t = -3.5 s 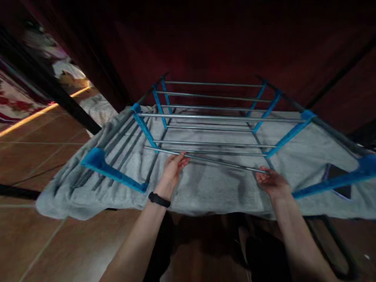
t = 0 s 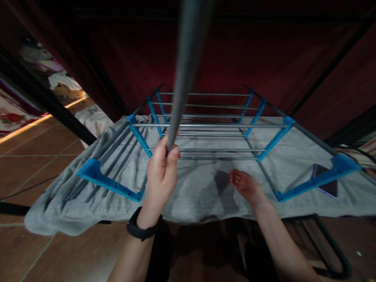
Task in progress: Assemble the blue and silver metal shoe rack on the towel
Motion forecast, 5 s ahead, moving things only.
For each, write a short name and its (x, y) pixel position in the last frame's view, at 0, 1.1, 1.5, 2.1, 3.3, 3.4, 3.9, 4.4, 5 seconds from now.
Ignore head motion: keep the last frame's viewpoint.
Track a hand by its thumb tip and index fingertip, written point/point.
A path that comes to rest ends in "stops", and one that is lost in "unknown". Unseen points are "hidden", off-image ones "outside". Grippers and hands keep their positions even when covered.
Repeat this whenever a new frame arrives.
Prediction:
silver metal rod: (175, 125) (197, 161) (199, 161) (202, 157) (208, 150) (208, 150) (208, 149) (208, 148) (200, 145)
left hand: (177, 150)/(176, 134) (190, 165)/(197, 159) (194, 163)/(199, 159) (180, 160)/(183, 159) (166, 158)/(166, 156) (166, 158)/(166, 156) (167, 157)/(167, 155) (165, 152)/(166, 151) (164, 149)/(167, 146)
right hand: (236, 174)/(235, 170) (247, 161)/(246, 159) (249, 155)/(248, 154) (254, 149)/(258, 153) (254, 141)/(259, 145) (254, 140)/(259, 145) (254, 139)/(259, 144) (256, 139)/(260, 143) (249, 139)/(250, 140)

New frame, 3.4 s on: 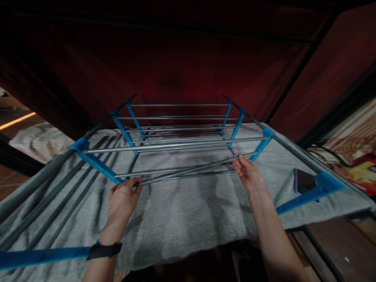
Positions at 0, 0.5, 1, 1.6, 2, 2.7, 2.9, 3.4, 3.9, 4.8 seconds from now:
silver metal rod: (191, 168) (191, 168) (190, 167) (181, 166) (176, 167) (173, 163) (172, 162) (178, 161) (177, 161) (176, 164)
left hand: (140, 186)/(141, 182) (140, 185)/(141, 181) (137, 180)/(139, 177) (133, 178)/(137, 172) (129, 177)/(133, 167) (92, 174)/(99, 175) (91, 173)/(90, 174) (91, 170)/(98, 162) (93, 168)/(95, 162) (93, 169)/(94, 164)
right hand: (238, 156)/(244, 160) (238, 154)/(243, 158) (239, 154)/(245, 157) (232, 156)/(234, 156) (216, 159)/(219, 160) (216, 157)/(218, 158) (216, 157)/(218, 157) (217, 157)/(218, 157) (205, 162)/(201, 165) (102, 172)/(103, 172)

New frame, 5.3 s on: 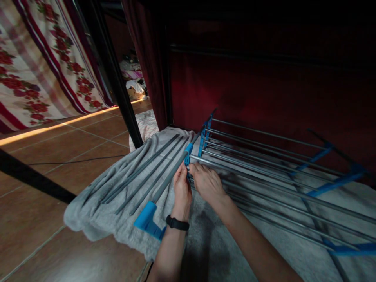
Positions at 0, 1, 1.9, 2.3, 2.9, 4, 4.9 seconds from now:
blue and silver shoe rack: (248, 171) (248, 171) (248, 172) (247, 170) (250, 173) (250, 173) (274, 175)
silver metal rod: (258, 181) (258, 181) (265, 187) (263, 185) (264, 182) (267, 183) (270, 180)
left hand: (187, 168)/(186, 163) (188, 167)/(187, 162) (189, 162)/(188, 155) (189, 160)/(188, 155) (190, 161)/(193, 158) (192, 161)/(194, 158) (268, 225)/(289, 225)
right hand: (194, 172)/(191, 172) (193, 172)/(192, 172) (214, 175)/(208, 166) (213, 171)/(207, 164) (215, 168)/(209, 161) (214, 167)/(208, 162) outside

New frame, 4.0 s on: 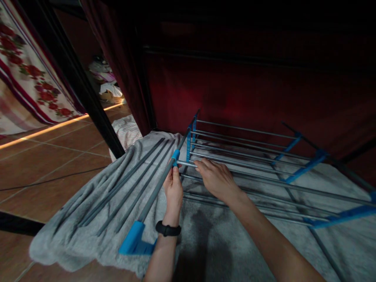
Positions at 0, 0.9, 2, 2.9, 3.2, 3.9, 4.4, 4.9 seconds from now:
blue and silver shoe rack: (235, 170) (255, 169) (271, 176) (286, 178) (284, 178) (290, 177) (288, 175) (286, 175)
silver metal rod: (250, 178) (253, 174) (256, 183) (270, 184) (269, 181) (274, 179) (269, 177) (267, 177)
left hand: (177, 167)/(179, 163) (254, 217)/(272, 214) (307, 205)/(321, 200) (323, 215)/(344, 212) (337, 203)/(355, 198) (369, 208)/outside (362, 200)/(368, 201) (362, 201)/(362, 201)
right hand: (200, 170)/(194, 165) (348, 229)/(361, 226) (340, 211)/(335, 215) (362, 211)/(363, 198) (367, 210)/(358, 200) outside/(362, 199) outside/(360, 198) (375, 208)/(359, 198)

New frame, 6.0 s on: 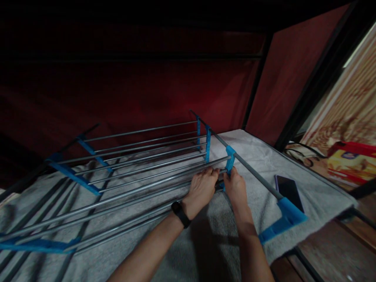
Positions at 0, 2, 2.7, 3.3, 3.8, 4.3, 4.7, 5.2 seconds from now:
silver metal rod: (159, 194) (151, 202) stops
blue and silver shoe rack: (164, 172) (122, 192) (108, 193) (105, 194) (110, 192) (113, 191) (114, 191) (116, 190)
silver metal rod: (154, 185) (144, 190) (142, 190) (143, 190) (141, 191) (140, 192) stops
left hand: (212, 179)/(220, 172) (19, 262)/(21, 259) outside outside outside outside outside outside
right hand: (226, 174)/(227, 171) (163, 203)/(163, 185) (154, 196)/(147, 182) (156, 195)/(150, 182) (152, 197)/(151, 184) (151, 196)/(151, 185) (152, 195)/(150, 186) (153, 194)/(149, 186)

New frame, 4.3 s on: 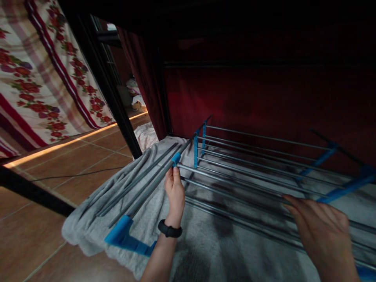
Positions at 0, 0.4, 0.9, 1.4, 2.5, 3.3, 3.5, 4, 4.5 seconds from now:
left hand: (176, 169)/(176, 163) (176, 169)/(176, 163) (176, 169)/(177, 164) (177, 168)/(177, 164) (179, 169)/(178, 161) (178, 169)/(179, 164) (178, 169)/(180, 165) (172, 172)/(173, 164) (185, 195)/(186, 181)
right hand: (288, 211)/(283, 197) (290, 211)/(283, 197) (290, 209)/(283, 197) (289, 209)/(284, 197) (292, 213)/(286, 199) (291, 212)/(284, 199) (291, 213)/(283, 200) (289, 214)/(289, 194) (242, 221)/(233, 211)

